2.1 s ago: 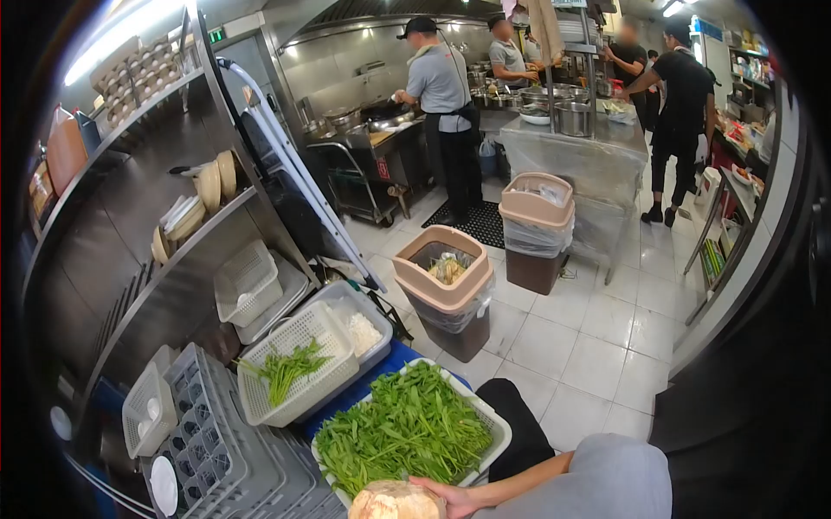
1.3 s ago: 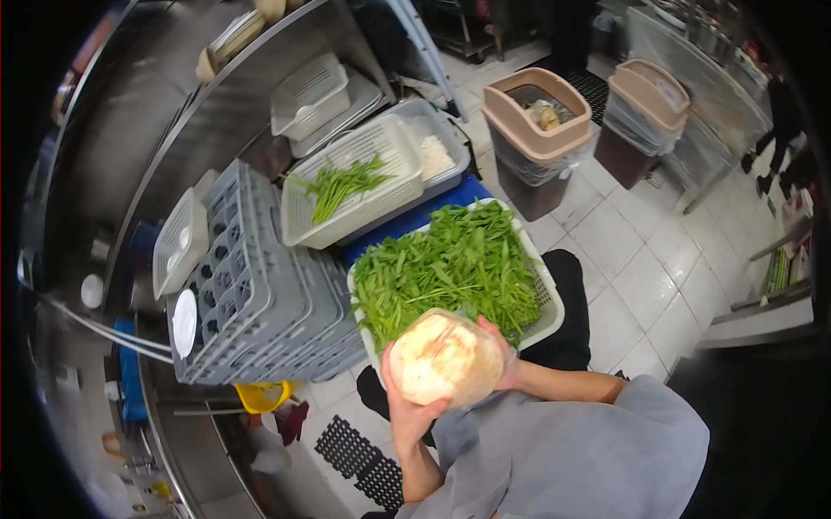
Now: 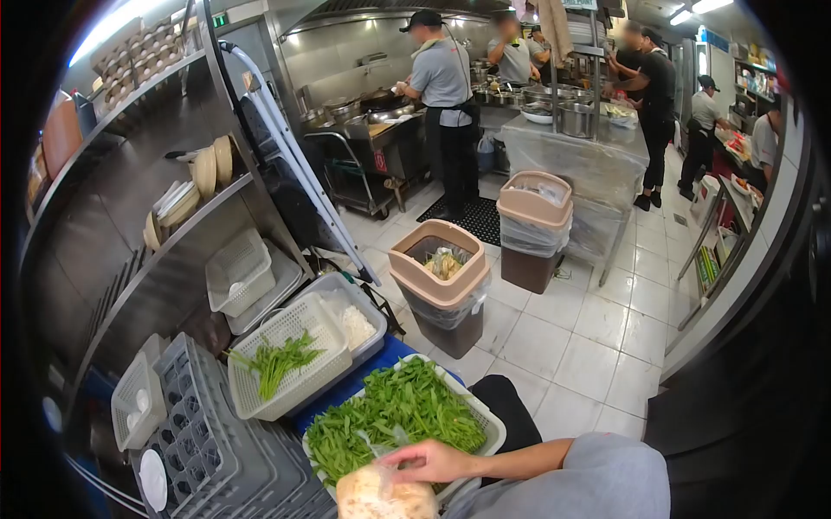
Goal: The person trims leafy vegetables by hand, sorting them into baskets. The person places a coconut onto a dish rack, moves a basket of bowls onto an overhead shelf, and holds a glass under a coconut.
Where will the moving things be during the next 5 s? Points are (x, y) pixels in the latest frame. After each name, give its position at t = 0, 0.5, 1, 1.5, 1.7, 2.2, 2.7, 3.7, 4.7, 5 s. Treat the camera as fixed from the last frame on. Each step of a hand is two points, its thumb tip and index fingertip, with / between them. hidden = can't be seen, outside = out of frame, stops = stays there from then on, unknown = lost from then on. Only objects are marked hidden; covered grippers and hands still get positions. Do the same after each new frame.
peeled young coconut: (394, 488) (391, 490) (388, 493) (400, 427) (402, 415) (394, 415) (383, 432) (374, 443) (406, 430) (389, 369)
clear plastic wrap: (383, 465) (458, 421) (481, 375) (492, 349) (520, 222) hidden hidden hidden hidden hidden
right hand: (397, 479)/(383, 465) (489, 371)/(489, 371) (554, 325)/(554, 318) (506, 318)/(501, 318) (542, 216)/(544, 213) (469, 407)/(442, 367) (409, 443)/(400, 390) unknown

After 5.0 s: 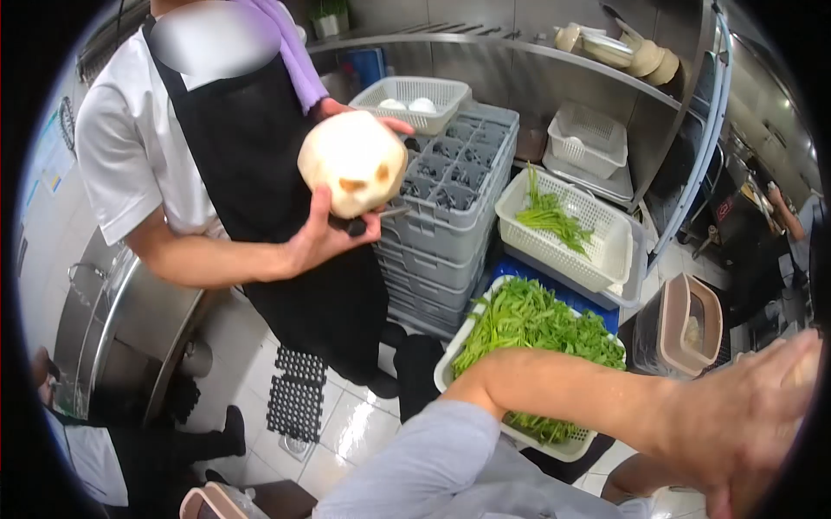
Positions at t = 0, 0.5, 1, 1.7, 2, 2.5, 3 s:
peeled young coconut: hidden hidden (790, 367) (488, 272) (456, 179) stops

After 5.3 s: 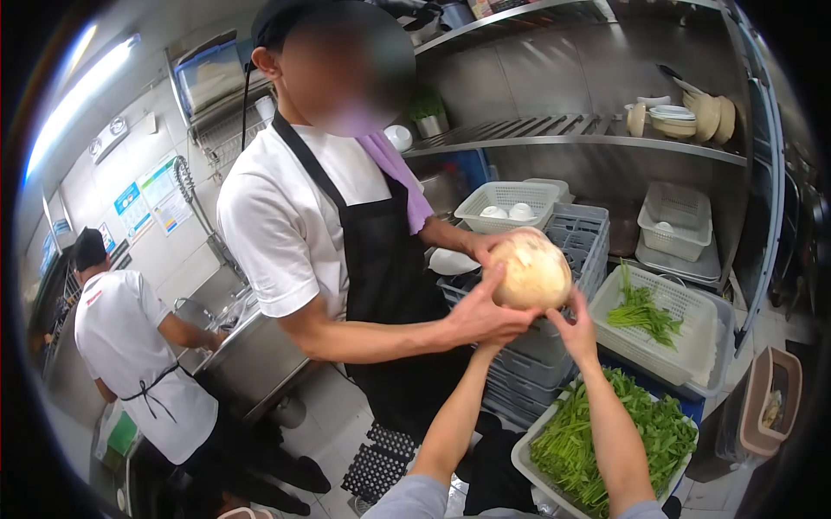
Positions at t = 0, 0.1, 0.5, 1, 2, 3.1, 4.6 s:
peeled young coconut: (527, 271) (476, 283) (476, 283) (476, 283) (476, 283) (476, 283) hidden
left hand: (503, 295)/(526, 289) (514, 310)/(524, 301) (529, 407)/(528, 394) (445, 424)/(444, 396) (535, 434)/(541, 416) (533, 481)/(534, 463) (608, 433)/(613, 426)
right hand: (546, 317)/(565, 287) (537, 338)/(547, 306) (541, 347)/(543, 317) (541, 346)/(545, 318) (540, 350)/(543, 317) (550, 360)/(550, 318) (614, 509)/(619, 508)

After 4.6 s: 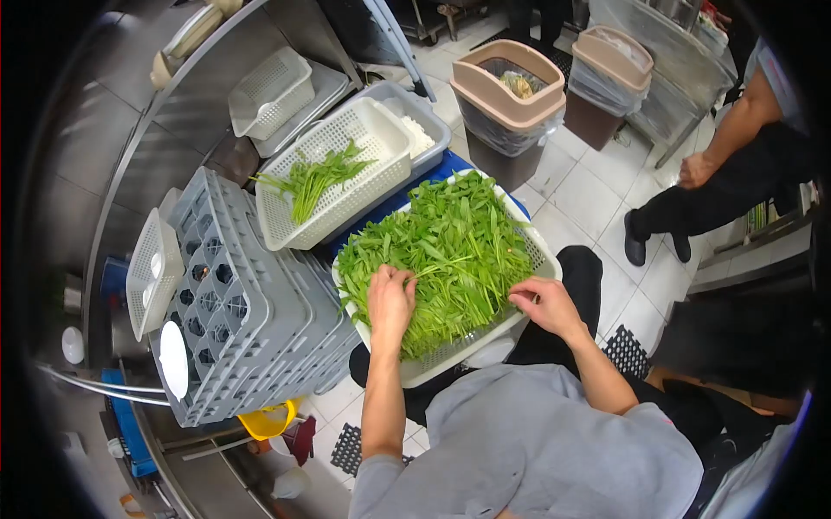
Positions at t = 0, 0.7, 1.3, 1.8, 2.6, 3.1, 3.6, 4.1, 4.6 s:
leafy green stalk: (439, 269) (395, 288) (376, 257) (464, 257) (462, 273) (469, 267) (463, 261) (467, 269) (477, 283)
left hand: (413, 282)/(408, 273) (333, 299)/(329, 290) (304, 294)/(302, 286) (407, 237)/(403, 226) (432, 256)/(431, 245) (410, 251)/(409, 245) (448, 259)/(445, 246) (457, 260)/(453, 249) (454, 292)/(459, 275)
right hand: (515, 298)/(515, 292) (464, 292)/(465, 281) (460, 244)/(458, 233) (460, 231)/(447, 231) (450, 255)/(447, 264) (458, 250)/(457, 254) (455, 237)/(459, 242) (455, 248)/(455, 243) (475, 290)/(476, 282)

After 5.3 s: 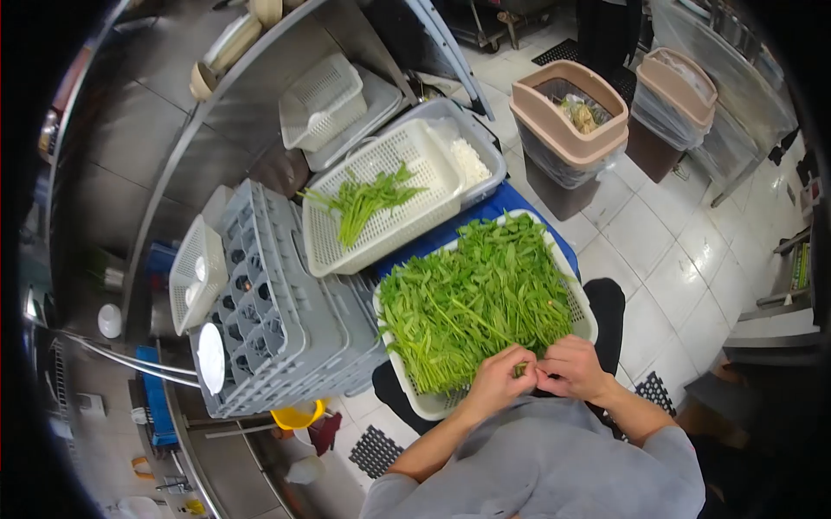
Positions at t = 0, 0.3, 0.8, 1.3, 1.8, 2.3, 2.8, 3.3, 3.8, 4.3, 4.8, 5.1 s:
leafy green stalk: (530, 371) (631, 329) (620, 324) (617, 330) hidden hidden hidden hidden hidden hidden hidden hidden
leafy green stalk: hidden hidden hidden hidden (543, 316) (560, 292) (465, 238) (431, 172) (444, 238) (480, 234) (517, 279) (559, 245)
left hand: (534, 369)/(531, 362) (558, 270)/(562, 259) (586, 85)/(556, 64) (438, 304)/(438, 293) (431, 368)/(433, 358) (453, 347)/(452, 333) (460, 230)/(459, 214) (409, 151)/(413, 148) (429, 221)/(432, 210) (391, 209)/(390, 200) (468, 188)/(434, 174) (559, 163)/(562, 148)
right hand: (542, 372)/(545, 371) (638, 278)/(631, 282) (641, 279)/(634, 280) (636, 279)/(630, 278) (553, 336)/(563, 327) (572, 292)/(577, 287) (470, 221)/(477, 210) (472, 158)/(472, 159) (443, 232)/(446, 225) (485, 218)/(485, 220) (527, 279)/(529, 273) (567, 240)/(561, 239)

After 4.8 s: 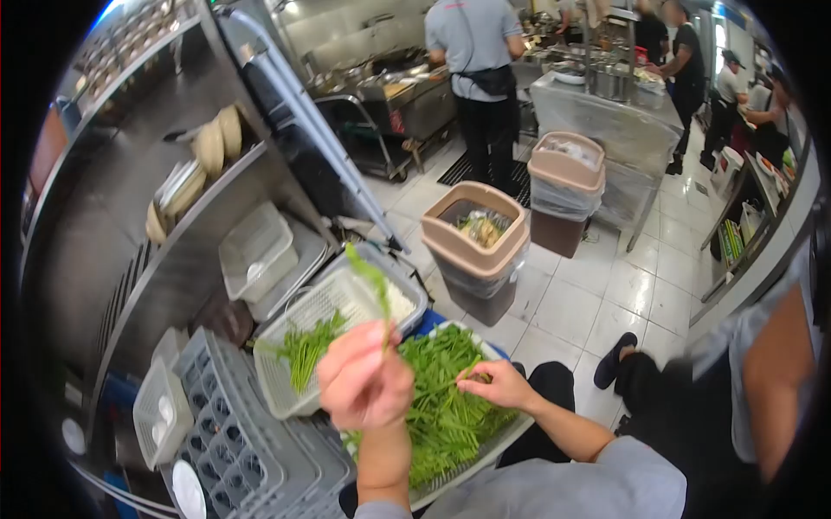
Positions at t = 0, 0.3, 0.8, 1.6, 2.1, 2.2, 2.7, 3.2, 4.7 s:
leafy green stalk: (452, 389) (479, 353) (470, 332) (445, 389) (479, 396) (490, 396) (522, 381) (523, 377) (477, 436)
left hand: (387, 347)/(367, 345) (463, 290)/(463, 277) (441, 363)/(439, 343) (428, 410)/(428, 400) (465, 415)/(467, 406) (476, 417)/(477, 406) (466, 392)/(464, 384) (478, 327)/(475, 297) (463, 444)/(464, 437)
right hand: (460, 387)/(460, 382) (485, 347)/(481, 348) (488, 317)/(483, 316) (447, 379)/(446, 376) (479, 385)/(479, 386) (489, 386)/(487, 386) (543, 370)/(535, 369) (540, 360)/(533, 361) (478, 442)/(477, 436)

